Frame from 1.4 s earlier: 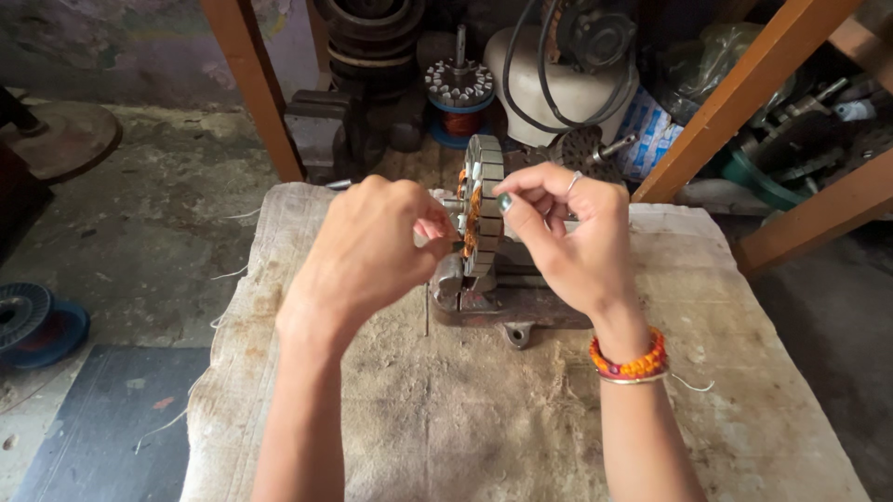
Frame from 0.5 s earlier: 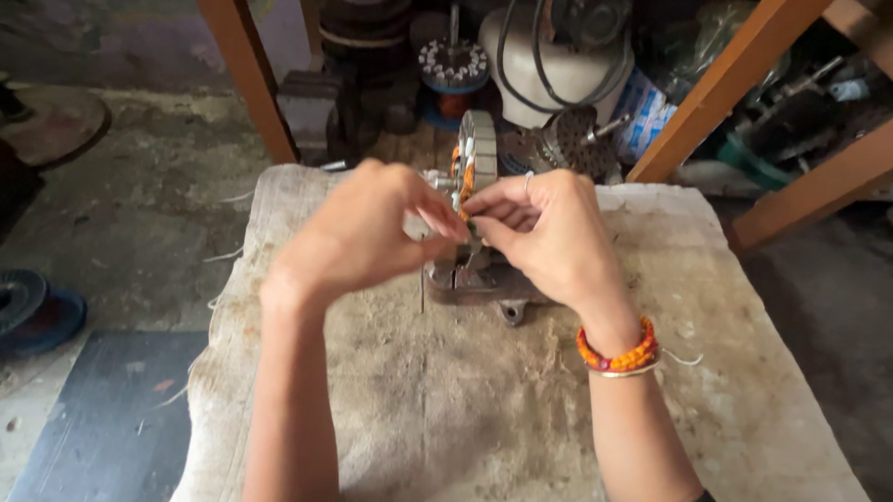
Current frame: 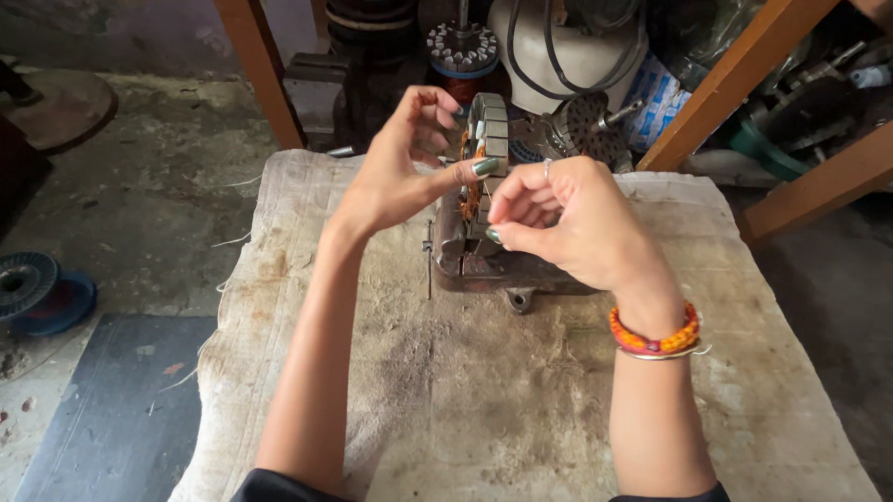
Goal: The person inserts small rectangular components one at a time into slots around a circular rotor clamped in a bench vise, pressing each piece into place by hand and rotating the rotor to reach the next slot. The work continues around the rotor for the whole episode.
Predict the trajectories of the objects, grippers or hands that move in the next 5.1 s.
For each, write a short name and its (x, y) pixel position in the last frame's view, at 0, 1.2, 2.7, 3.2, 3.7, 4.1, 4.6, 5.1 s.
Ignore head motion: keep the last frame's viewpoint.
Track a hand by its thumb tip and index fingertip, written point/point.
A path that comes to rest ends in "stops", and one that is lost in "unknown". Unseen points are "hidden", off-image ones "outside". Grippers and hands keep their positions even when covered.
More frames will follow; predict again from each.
thin copper wire: (490, 223) (508, 181) (511, 179) (510, 194) (515, 157) stops
left hand: (483, 173)/(452, 109) (489, 173)/(464, 123) (486, 179)/(469, 130) (488, 166)/(471, 128) (488, 154)/(476, 153) (480, 144)/(480, 160) (486, 151)/(478, 161) (488, 164)/(475, 163)
right hand: (495, 232)/(500, 225) (520, 186)/(515, 174) (523, 186)/(518, 181) (528, 200)/(519, 194) (518, 159)/(513, 149) stops

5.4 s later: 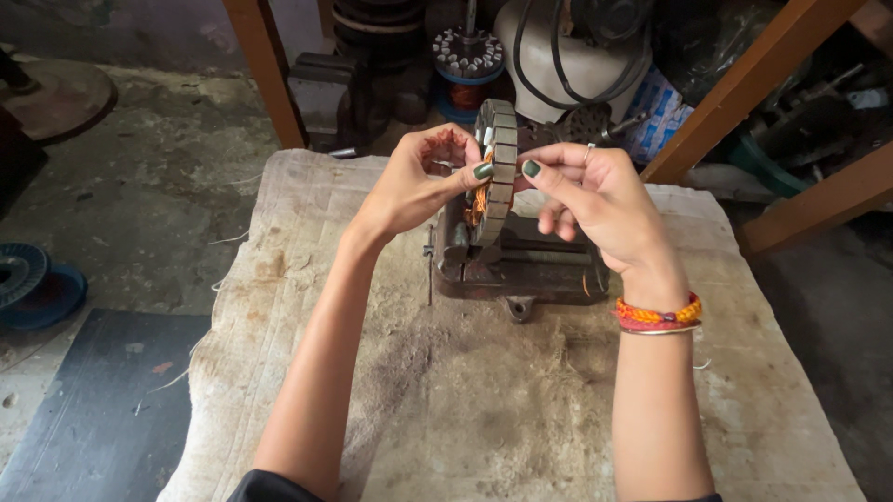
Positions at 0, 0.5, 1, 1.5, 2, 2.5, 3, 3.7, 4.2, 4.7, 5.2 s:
thin copper wire: (522, 166) (515, 191) (551, 207) (565, 232) (505, 166) (499, 149) (463, 147) (471, 238) (487, 244) (483, 227) (502, 196)
left hand: (490, 172)/(475, 169) (488, 145)/(468, 124) (522, 199)/(527, 199) (546, 233)/(563, 217) (477, 155)/(480, 147) (457, 140)/(452, 140) (441, 138)/(430, 142) (444, 204)/(444, 198) (459, 245)/(475, 228) (461, 241)/(478, 212) (490, 162)/(474, 165)
right hand: (533, 175)/(520, 165) (535, 198)/(523, 186) (578, 213)/(563, 206) (536, 237)/(518, 196) (520, 186)/(517, 183) (529, 161)/(526, 163) (528, 162)/(525, 158) (538, 150)/(535, 146) (484, 228)/(473, 207) (507, 230)/(494, 217) (513, 243)/(502, 236)

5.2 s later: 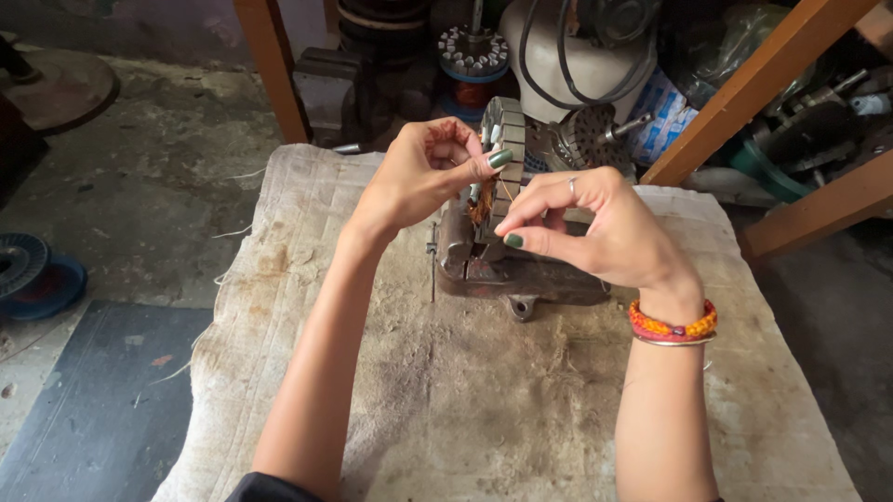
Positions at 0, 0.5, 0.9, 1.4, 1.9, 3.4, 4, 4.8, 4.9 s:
thin copper wire: (507, 195) (518, 183) (505, 179) (528, 177) hidden hidden (433, 148) (471, 275) (487, 281)
left hand: (495, 161)/(479, 163) (489, 168)/(477, 165) (484, 169)/(477, 167) (490, 176)/(476, 166) (542, 205)/(567, 126) (545, 225)/(556, 205) (435, 102)/(423, 106) (440, 270)/(457, 258) (448, 280)/(468, 269)
right hand: (516, 242)/(506, 234) (545, 191)/(532, 184) (528, 188)/(515, 181) (550, 185)/(535, 182) (550, 145)/(549, 136) (537, 165)/(533, 151) (528, 155)/(529, 147) (515, 193)/(488, 173) (505, 212)/(477, 188)

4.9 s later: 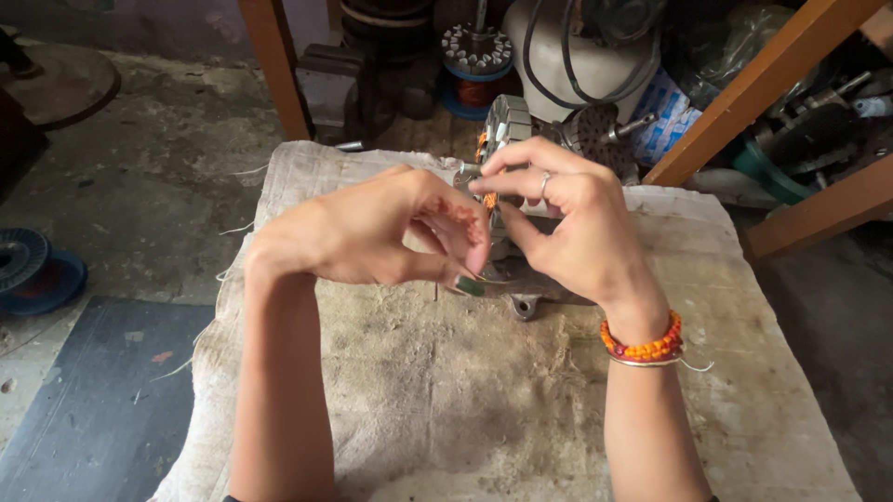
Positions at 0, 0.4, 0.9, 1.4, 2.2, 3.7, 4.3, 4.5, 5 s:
thin copper wire: (490, 280) (495, 212) (492, 205) (501, 198) (496, 197) (521, 153) (487, 162) (470, 175) (446, 233)
left hand: (451, 279)/(470, 268) (467, 219)/(459, 207) (466, 217)/(496, 175) (471, 215)/(495, 161) (472, 211)/(496, 163) (500, 144)/(500, 115) (467, 173)/(481, 142) (451, 176)/(464, 156) (427, 230)/(447, 210)
right hand: (508, 211)/(480, 187) (526, 220)/(515, 209) (519, 214)/(505, 200) (530, 201)/(517, 193) (524, 196)/(515, 191) (546, 177)/(541, 168) (536, 168)/(531, 165) (533, 170)/(526, 166) (560, 148)/(554, 135)

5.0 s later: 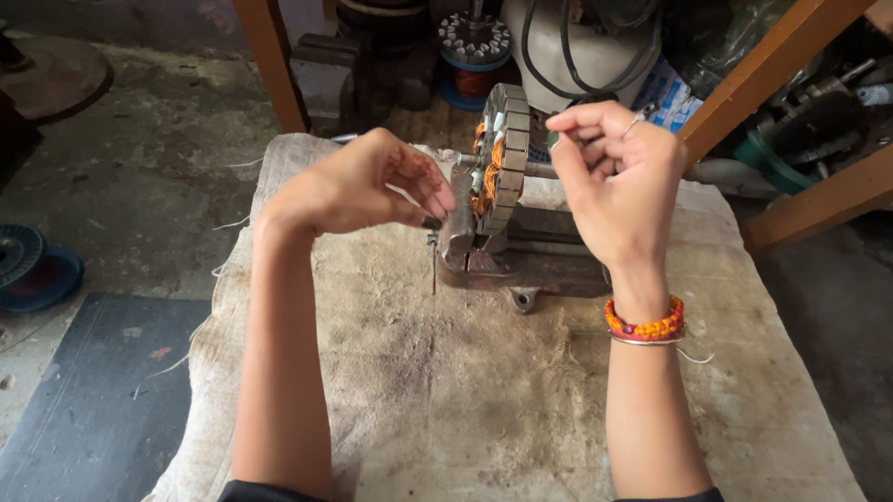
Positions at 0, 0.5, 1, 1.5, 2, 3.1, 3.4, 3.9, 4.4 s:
thin copper wire: (444, 226) (485, 270) (478, 204) (529, 174) (530, 151) (442, 228) (446, 202) (500, 180) (521, 153)
left hand: (425, 223)/(445, 203) (452, 258)/(482, 245) (425, 214)/(444, 186) (466, 157)/(472, 112) (473, 146)/(481, 110) (424, 233)/(444, 201) (403, 229)/(410, 190) (461, 174)/(468, 137) (488, 139)/(494, 126)
right hand: (559, 138)/(553, 125) (512, 212)/(487, 168) (523, 205)/(515, 187) (546, 179)/(535, 174) (545, 151)/(537, 149) (483, 181)/(462, 153) (464, 194)/(460, 179) (528, 188)/(523, 182) (545, 165)/(539, 163)

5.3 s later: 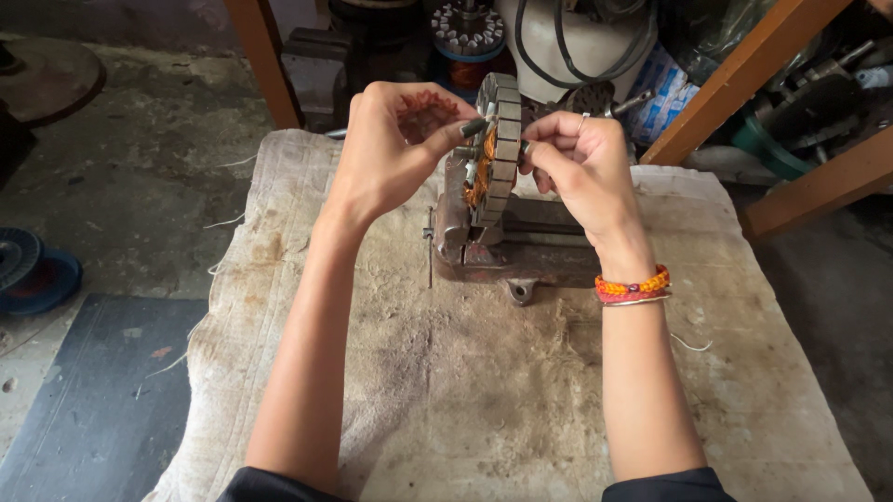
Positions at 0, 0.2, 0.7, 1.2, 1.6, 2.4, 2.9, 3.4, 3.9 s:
thin copper wire: (488, 127) (473, 138) (431, 210) (431, 179) (468, 166) (504, 133) (473, 130) (448, 148) (437, 198)
left hand: (467, 124)/(469, 112) (455, 143)/(460, 130) (411, 217)/(425, 208) (384, 162)/(394, 150) (424, 149)/(434, 147) (464, 131)/(469, 124) (454, 134)/(459, 124) (425, 151)/(432, 138) (414, 198)/(421, 185)
right hand: (529, 146)/(521, 144) (527, 146)/(519, 143) (488, 169)/(470, 147) (465, 207)/(455, 195) (520, 194)/(502, 180) (546, 143)/(536, 136) (525, 143)/(516, 137) (528, 135)/(519, 128) (482, 157)/(467, 138)

